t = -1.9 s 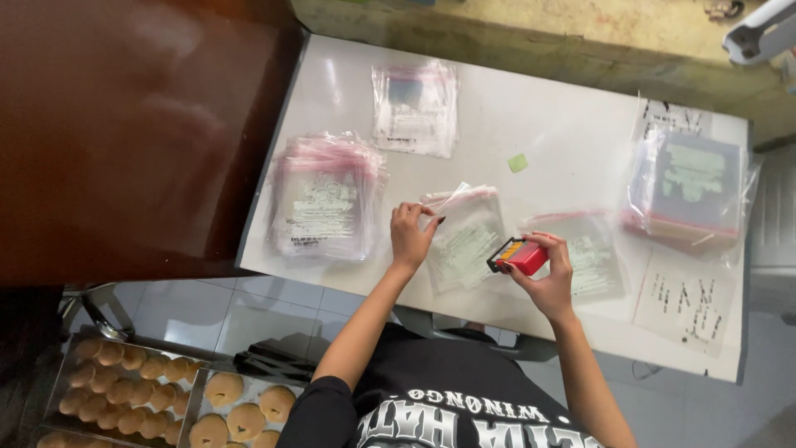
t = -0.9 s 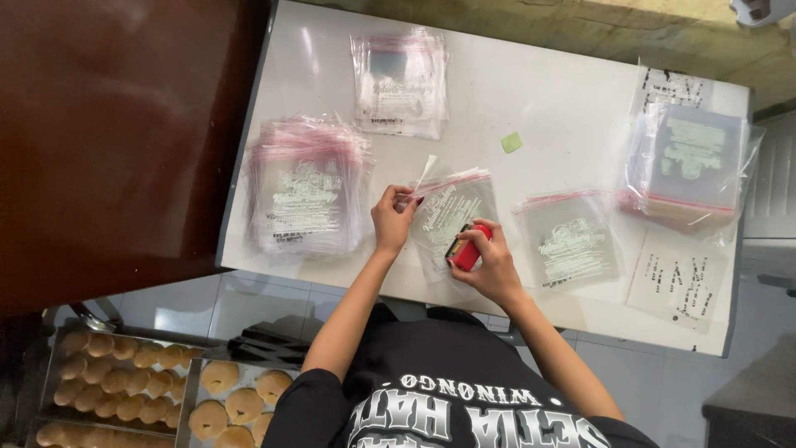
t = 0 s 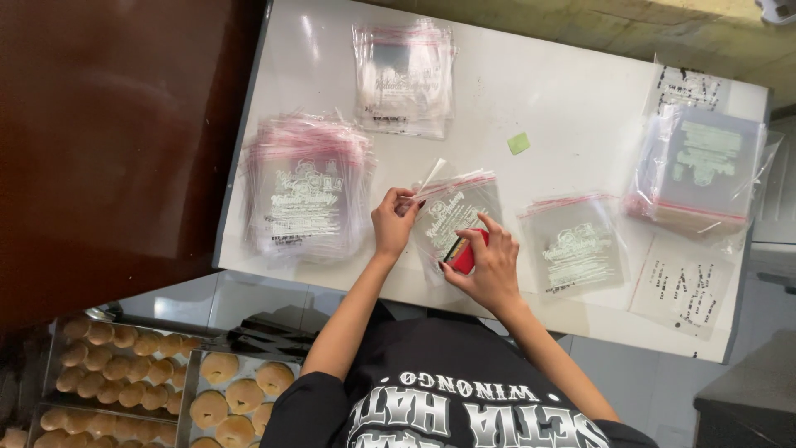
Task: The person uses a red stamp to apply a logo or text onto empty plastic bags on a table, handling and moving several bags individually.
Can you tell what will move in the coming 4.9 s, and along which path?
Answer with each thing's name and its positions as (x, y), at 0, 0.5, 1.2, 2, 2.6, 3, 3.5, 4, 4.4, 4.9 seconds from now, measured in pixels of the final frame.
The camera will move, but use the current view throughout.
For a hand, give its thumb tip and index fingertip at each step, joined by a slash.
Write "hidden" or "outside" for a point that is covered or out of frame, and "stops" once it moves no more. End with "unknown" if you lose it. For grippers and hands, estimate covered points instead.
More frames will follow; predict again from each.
red self-inking stamp: (465, 251) (480, 243) (564, 174) (564, 174) (557, 177) (482, 284) (478, 278) (566, 170) stops
clear printed plastic bag: (458, 227) (455, 226) (468, 241) (579, 247) (574, 254) (574, 254) (574, 254) (574, 254) (574, 254) hidden
clear printed plastic bag: hidden hidden hidden (459, 226) (459, 226) (459, 226) (459, 226) (456, 229) (464, 239) (580, 239)
left hand: (417, 202)/(411, 195) (416, 202)/(411, 190) (429, 213)/(432, 196) outside outside (427, 221)/(408, 200) (431, 227)/(418, 220) (418, 220)/(413, 217) (447, 217)/(442, 210) (450, 411)/(510, 409)
right hand: (446, 265)/(460, 233) (469, 249)/(483, 226) (485, 228)/(500, 190) (623, 226)/(654, 208) (540, 179)/(582, 149) (467, 296)/(494, 265) (461, 288)/(491, 259) (545, 173)/(595, 151) (511, 258)/(531, 197) (604, 250)/(606, 228)

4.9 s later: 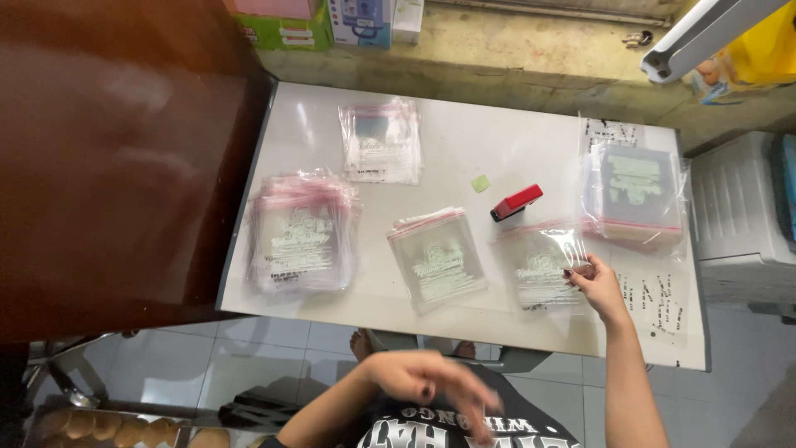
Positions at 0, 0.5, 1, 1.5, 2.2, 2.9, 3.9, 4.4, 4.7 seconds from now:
clear printed plastic bag: (545, 265) (542, 273) (542, 273) (542, 273) (521, 278) (544, 262) (300, 229) (307, 231) (307, 231)
left hand: (431, 393)/(488, 395) (402, 356)/(463, 402) (421, 277)/(415, 246) (423, 271)/(418, 241) (419, 271)/(414, 242) (416, 270)/(412, 240) (418, 263)/(413, 234) (417, 262)/(412, 231) (417, 270)/(415, 239)
right hand: (570, 276)/(569, 257) (556, 274)/(575, 251) (469, 278)/(490, 253) (524, 281)/(554, 269) (554, 284)/(567, 276) (573, 267)/(581, 267) (331, 224)/(345, 213) (324, 247)/(330, 218) (471, 272)/(499, 251)

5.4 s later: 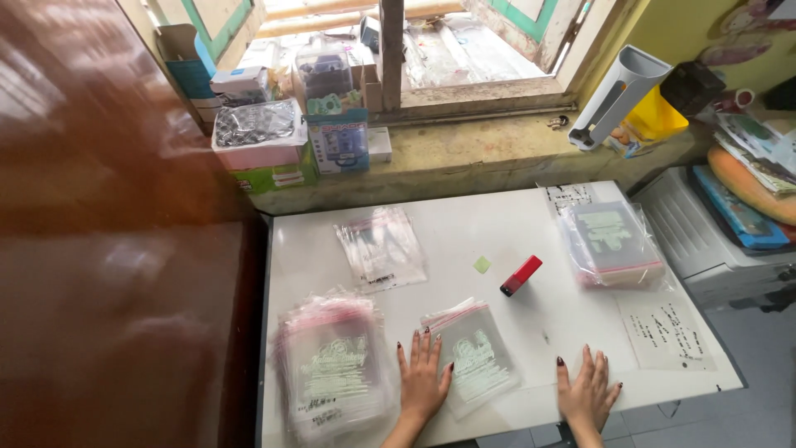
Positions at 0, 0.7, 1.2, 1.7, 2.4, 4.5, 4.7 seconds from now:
right hand: (558, 362)/(590, 346) (564, 368)/(588, 352) (566, 366)/(587, 350) (561, 366)/(578, 349) (561, 367)/(575, 350) stops

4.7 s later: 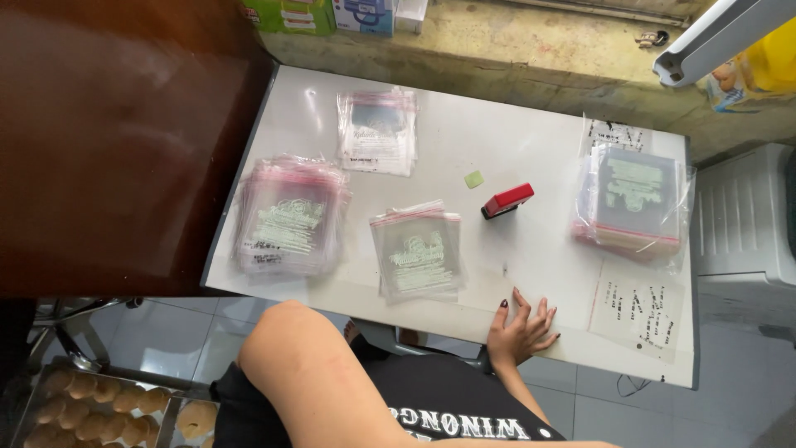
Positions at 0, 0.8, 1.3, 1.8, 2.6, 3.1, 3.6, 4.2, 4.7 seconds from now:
red self-inking stamp: (507, 202) (507, 202) (507, 202) (507, 202) (507, 202) (500, 201) (430, 267) (433, 261) (507, 246)
clear printed plastic bag: (418, 255) (418, 255) (418, 255) (418, 255) (418, 255) (419, 241) (414, 237) (414, 237) (413, 245)
right hand: (503, 305)/(517, 295) (502, 304)/(516, 295) (503, 306)/(516, 298) (504, 303)/(518, 292) (468, 293)/(480, 275) (483, 204)/(522, 173) (414, 276)/(432, 247) (418, 272)/(445, 241) (484, 248)/(530, 227)

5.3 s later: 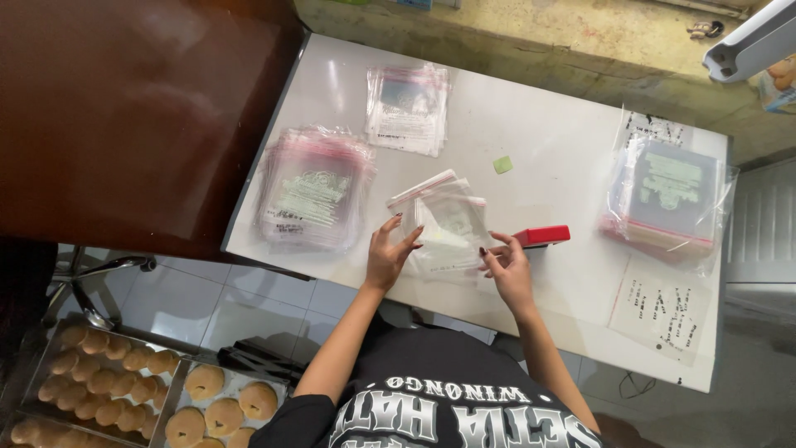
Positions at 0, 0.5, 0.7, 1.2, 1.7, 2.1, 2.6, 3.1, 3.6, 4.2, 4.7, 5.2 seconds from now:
red self-inking stamp: (541, 238) (541, 238) (541, 238) (541, 238) (541, 238) (550, 243) (545, 245) (465, 266) (499, 260) (547, 265) stops
clear printed plastic bag: (448, 233) (444, 237) (443, 239) (321, 197) (323, 205) (317, 203) (317, 203) (317, 203) (317, 203) (317, 203) hidden hidden
clear printed plastic bag: hidden hidden hidden (441, 230) (441, 230) (441, 230) (441, 230) (441, 230) (441, 230) (451, 239) (386, 215) (313, 202)
left hand: (416, 246)/(421, 227) (409, 237)/(391, 212) (411, 244)/(402, 219) (345, 221)/(336, 190) (291, 198)/(273, 172) (402, 238)/(408, 218) (430, 250)/(440, 228) (431, 243)/(441, 219) (432, 241)/(438, 226) (429, 252)/(447, 234) (358, 214)/(344, 175) (289, 197)/(289, 184)
right hand: (488, 251)/(493, 236) (486, 263)/(486, 243) (500, 250)/(482, 237) (503, 244)/(483, 231) (504, 250)/(491, 237) (518, 236)/(561, 218) (522, 242)/(559, 226) (443, 267)/(475, 247) (471, 259)/(508, 247) (506, 248)/(525, 231) (440, 229)/(437, 218) (366, 221)/(366, 198)

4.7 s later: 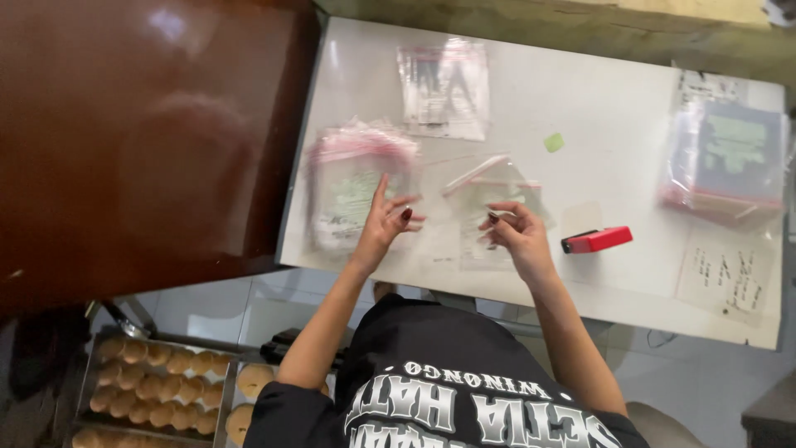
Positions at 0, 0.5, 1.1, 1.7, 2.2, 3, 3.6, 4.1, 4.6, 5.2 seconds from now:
red self-inking stamp: (597, 240) (597, 240) (590, 247) (509, 251) (538, 245) (606, 247) (606, 247) (606, 247) (598, 254) (508, 247)
clear printed plastic bag: (442, 214) (357, 206) (358, 202) (358, 202) (358, 202) (358, 202) hidden hidden hidden hidden
clear printed plastic bag: hidden (493, 212) (493, 212) (493, 212) (493, 212) (500, 227) (382, 205) (361, 198) (363, 205) (363, 205)
left hand: (412, 216)/(388, 175) (327, 201)/(324, 187) (371, 205)/(358, 185) (474, 230)/(476, 208) (473, 227)/(473, 216) (463, 236)/(472, 223) (351, 206)/(357, 197) (325, 185)/(320, 172) (380, 185)/(363, 157) (480, 230)/(473, 197)
right hand: (497, 221)/(491, 209) (414, 219)/(410, 194) (557, 246)/(596, 215) (487, 253)/(506, 232) (522, 243)/(545, 228) (553, 226)/(547, 209) (442, 221)/(438, 206) (561, 231)/(589, 212) (577, 248)/(617, 226) (490, 258)/(512, 229)

